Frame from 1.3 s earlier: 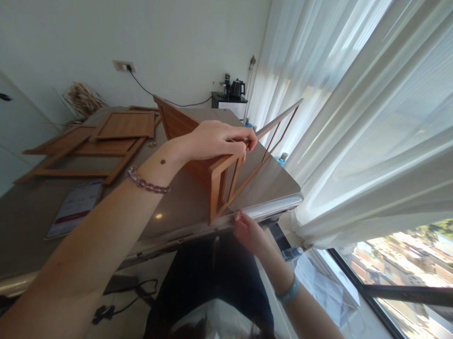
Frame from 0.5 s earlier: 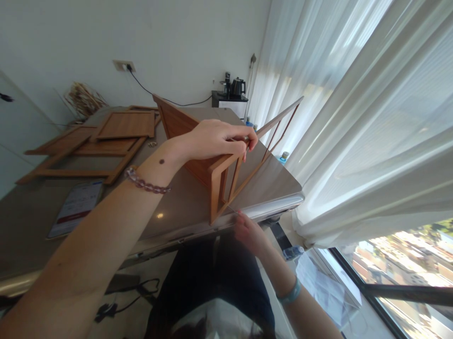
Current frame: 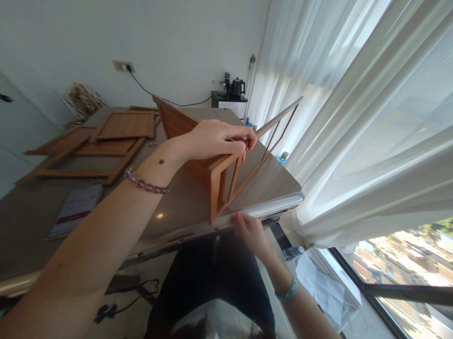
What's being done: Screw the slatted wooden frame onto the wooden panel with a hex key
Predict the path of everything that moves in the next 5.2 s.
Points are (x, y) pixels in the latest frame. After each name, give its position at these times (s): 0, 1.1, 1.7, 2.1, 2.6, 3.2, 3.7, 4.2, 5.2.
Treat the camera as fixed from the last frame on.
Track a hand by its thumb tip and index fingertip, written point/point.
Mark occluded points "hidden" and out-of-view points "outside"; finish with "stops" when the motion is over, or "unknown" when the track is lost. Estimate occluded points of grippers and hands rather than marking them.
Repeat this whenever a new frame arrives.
slatted wooden frame: (256, 150) (256, 151) (254, 145) (255, 138) (254, 135) stops
wooden panel: (183, 129) (181, 128) (178, 125) (180, 125) (180, 122) stops
metal hex key: (233, 211) (253, 209) (263, 165) (255, 161) (255, 165) (257, 166) (251, 159) (251, 161) (253, 162)
left hand: (244, 147)/(248, 152) (244, 145)/(257, 146) (238, 161)/(261, 142) (240, 160)/(260, 145) (243, 162)/(261, 144) (239, 161)/(260, 145) (240, 160)/(258, 146) stops
right hand: (237, 213)/(237, 227) (257, 209)/(254, 224) (272, 172)/(266, 200) (263, 167)/(264, 192) (261, 170)/(268, 187) (261, 168)/(270, 174) (260, 158)/(268, 182) (249, 181)/(254, 168) (261, 170)/(258, 172)

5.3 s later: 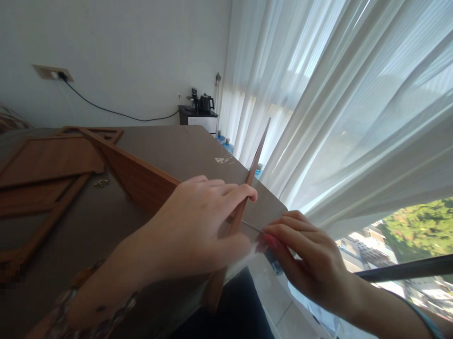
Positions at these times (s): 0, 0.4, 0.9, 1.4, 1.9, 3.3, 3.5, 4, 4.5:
right hand: (269, 237)/(263, 251) (265, 222)/(254, 265) (274, 225)/(270, 254) (274, 206)/(256, 227) (260, 225)/(269, 267) (264, 230)/(254, 226) (262, 230)/(255, 256) (261, 231)/(246, 238) (264, 242)/(259, 229)

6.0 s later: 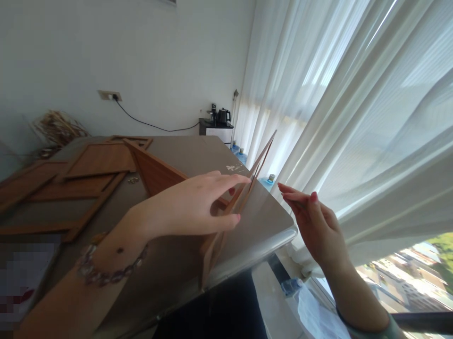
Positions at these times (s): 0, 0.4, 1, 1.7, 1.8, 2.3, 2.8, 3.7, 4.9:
slatted wooden frame: (248, 188) (245, 196) (246, 195) (241, 192) (241, 190) (243, 182) (243, 181) (241, 178) (239, 168)
wooden panel: (163, 181) (181, 206) (183, 208) (185, 206) (185, 205) (189, 202) (190, 208) (194, 203) (195, 208)
left hand: (241, 217)/(252, 184) (192, 156)/(206, 152) (195, 178)/(195, 178) (199, 181)/(191, 181) (200, 180)/(193, 181) (206, 178)/(199, 180) (213, 181)/(203, 182) (220, 179)/(205, 183) (234, 175)/(218, 185)
right hand: (314, 194)/(292, 203) (283, 175)/(279, 184) (256, 159)/(249, 170) (238, 161)/(254, 171) (239, 160)/(253, 170) (240, 157)/(247, 166) (237, 157)/(247, 164) (233, 157)/(245, 158) (229, 154)/(232, 155)

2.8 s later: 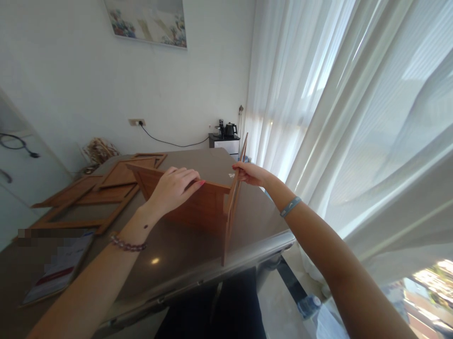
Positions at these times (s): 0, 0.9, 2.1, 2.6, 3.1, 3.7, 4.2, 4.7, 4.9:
slatted wooden frame: (236, 185) (235, 182) (235, 174) (235, 169) (235, 167) stops
wooden panel: (186, 206) (191, 203) (192, 208) (189, 207) (191, 207) (191, 207) (195, 207) stops
left hand: (203, 182)/(197, 185) (209, 181)/(199, 186) (222, 178)/(209, 187) (226, 178)/(213, 184) (158, 204)/(151, 189) (140, 227)/(126, 214) (146, 231)/(142, 220) (152, 231)/(146, 220) (153, 232)/(147, 221)
right hand: (230, 164)/(238, 169) (227, 164)/(238, 164) (223, 162)/(227, 162) (222, 154)/(224, 164) (271, 177)/(271, 176) (262, 219)/(266, 212) (254, 222)/(261, 216) (251, 220)/(256, 214) (251, 219)/(255, 215)

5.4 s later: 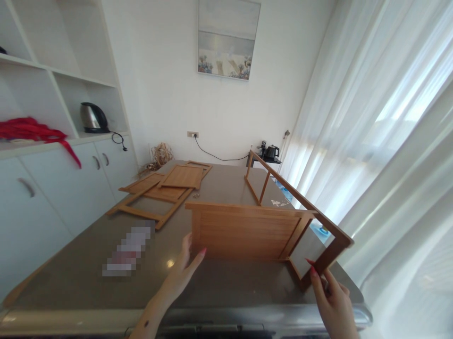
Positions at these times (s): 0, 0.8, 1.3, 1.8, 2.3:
slatted wooden frame: (289, 194) (290, 194) (291, 198) (294, 209) (291, 212)
wooden panel: (245, 233) (243, 232) (237, 232) (232, 232) (225, 231)
right hand: (311, 273)/(309, 267) (312, 276)/(308, 268) (310, 284)/(305, 273) (296, 303)/(295, 285) (279, 308)/(277, 290)

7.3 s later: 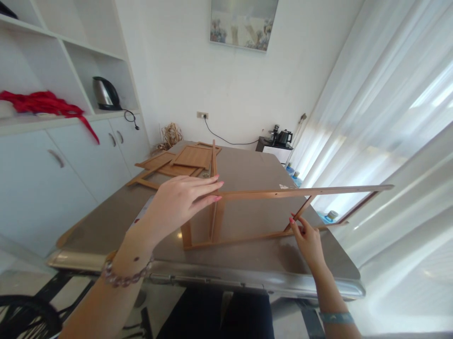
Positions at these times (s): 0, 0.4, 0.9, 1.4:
left hand: (218, 200)/(224, 183) (214, 200)/(221, 184) (208, 192)/(216, 178) (207, 189)/(216, 176)
right hand: (291, 221)/(291, 217) (291, 224)/(289, 225) (289, 231)/(289, 234) (289, 233)/(290, 237)

